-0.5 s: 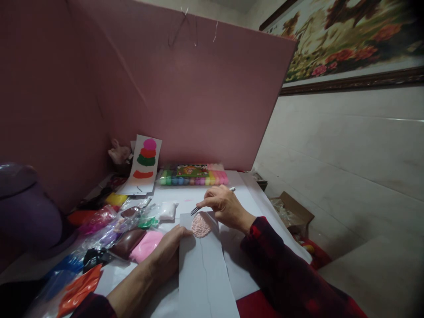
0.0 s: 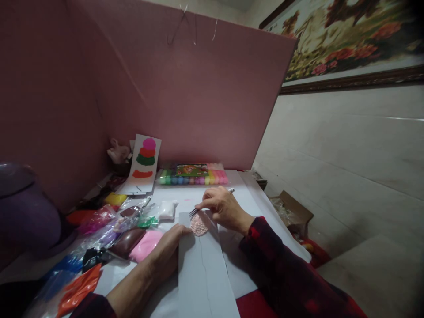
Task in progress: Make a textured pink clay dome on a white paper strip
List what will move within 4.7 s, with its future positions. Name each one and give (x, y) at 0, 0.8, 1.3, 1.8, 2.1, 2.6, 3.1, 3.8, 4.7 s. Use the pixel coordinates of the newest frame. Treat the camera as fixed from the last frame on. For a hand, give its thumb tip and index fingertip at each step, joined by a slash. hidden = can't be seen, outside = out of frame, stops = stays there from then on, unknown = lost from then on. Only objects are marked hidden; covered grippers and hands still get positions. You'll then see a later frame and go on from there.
small metal fork: (212, 201) (223, 204) (227, 215) (252, 207) (228, 208) (224, 213) stops
left hand: (196, 232)/(199, 227) (191, 230)/(201, 226) (189, 227)/(199, 224) (189, 230)/(197, 228) (192, 231)/(203, 225) stops
right hand: (209, 207)/(196, 211) (219, 203)/(206, 198) (223, 198)/(219, 192) (228, 197)/(220, 194) (213, 206)/(208, 213) (210, 211)/(207, 219) stops

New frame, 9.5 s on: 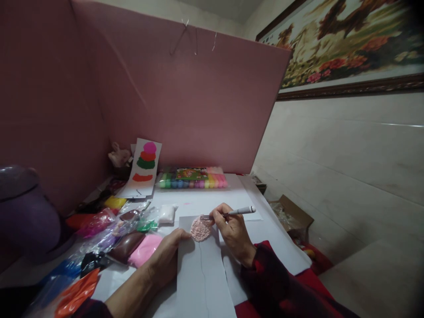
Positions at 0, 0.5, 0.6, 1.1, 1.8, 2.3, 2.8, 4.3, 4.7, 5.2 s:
small metal fork: (228, 214) (228, 213) (228, 214) (228, 214) (231, 213) (232, 215) (233, 212) (223, 224) stops
left hand: (194, 236)/(206, 230) (194, 237)/(206, 229) (194, 237)/(206, 229) (194, 237)/(207, 230) (193, 235)/(205, 232) (193, 235)/(206, 232) (191, 232)/(204, 227) (188, 220)/(203, 218) stops
right hand: (214, 210)/(211, 219) (215, 210)/(212, 220) (215, 210)/(212, 219) (215, 211)/(212, 220) (217, 209)/(214, 218) (218, 210)/(215, 220) (222, 207)/(217, 219) (213, 219)/(210, 234) (213, 218)/(212, 232) (214, 217)/(213, 232)

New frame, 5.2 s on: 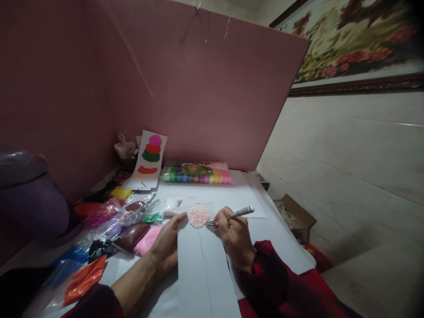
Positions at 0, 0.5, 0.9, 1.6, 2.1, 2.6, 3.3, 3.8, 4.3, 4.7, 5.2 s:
white paper strip with pink clay dome: (203, 258) (202, 258) (202, 258) (203, 258) (203, 259) (203, 259) (203, 259) (199, 254) (197, 249) (200, 255) (202, 261)
small metal fork: (230, 217) (232, 215) (232, 214) (231, 217) (232, 216) (227, 219) (222, 228) (237, 218) (225, 222) (229, 219) (229, 223)
left hand: (194, 214)/(211, 212) (193, 213)/(209, 211) (194, 213)/(210, 211) (193, 213)/(210, 212) (194, 214)/(210, 212) (194, 214)/(210, 212) (189, 209)/(209, 212) (186, 207)/(203, 209) (191, 212)/(196, 207) (195, 217)/(199, 210) (189, 210)/(201, 208)
right hand: (220, 212)/(218, 227) (223, 211)/(220, 225) (223, 210)/(220, 224) (221, 212)/(217, 226) (222, 211)/(219, 225) (218, 214)/(215, 228) (209, 223)/(203, 226) (228, 206)/(220, 205) (210, 214)/(214, 224) (216, 210)/(217, 218) (213, 213)/(217, 225)

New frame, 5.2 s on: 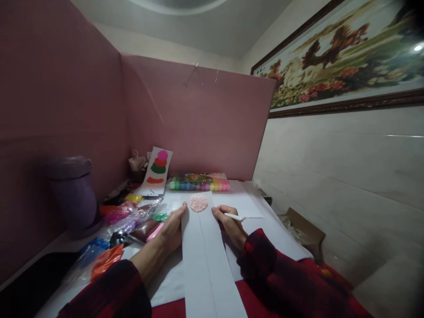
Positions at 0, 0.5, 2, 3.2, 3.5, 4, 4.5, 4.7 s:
white paper strip with pink clay dome: (205, 247) (203, 251) (205, 264) (207, 272) stops
small metal fork: (227, 215) (237, 203) (221, 204) (221, 199) (218, 200) (220, 199) (214, 203) (214, 203)
left hand: (193, 204)/(203, 204) (199, 210)/(204, 209) (208, 226)/(211, 223) (208, 232)/(210, 231) stops
right hand: (213, 206)/(217, 219) (227, 193)/(226, 189) (213, 213)/(210, 215) (214, 210)/(212, 215) (212, 212)/(211, 216) (213, 210)/(212, 214) (210, 215)/(210, 219) (210, 215)/(209, 219)

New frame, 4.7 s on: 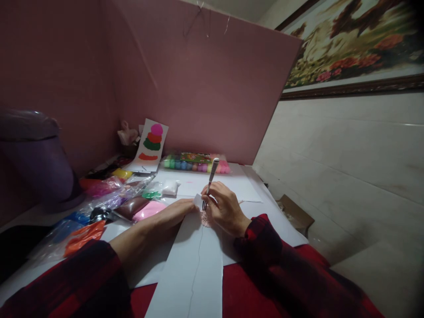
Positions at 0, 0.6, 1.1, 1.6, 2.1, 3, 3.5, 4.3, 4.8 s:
white paper strip with pink clay dome: (197, 256) (196, 255) (196, 255) (197, 256) (196, 256) (196, 255) (196, 255) (196, 255) (197, 247)
small metal fork: (209, 184) (213, 182) (218, 178) (218, 178) (218, 179) (219, 178) (222, 177) (224, 177) (241, 172)
left hand: (201, 213)/(205, 213) (201, 214)/(203, 212) (201, 213)/(202, 212) (201, 213)/(201, 211) (200, 214)/(201, 212) (200, 214)/(201, 212) (200, 215)/(200, 212) (202, 212)/(200, 213) (201, 208)/(202, 201)
right hand: (204, 196)/(203, 200) (206, 194)/(205, 199) (211, 189)/(210, 194) (211, 189)/(210, 194) (211, 189)/(210, 195) (210, 189)/(209, 195) (212, 187)/(211, 193) (215, 187)/(213, 192) (228, 175)/(224, 181)

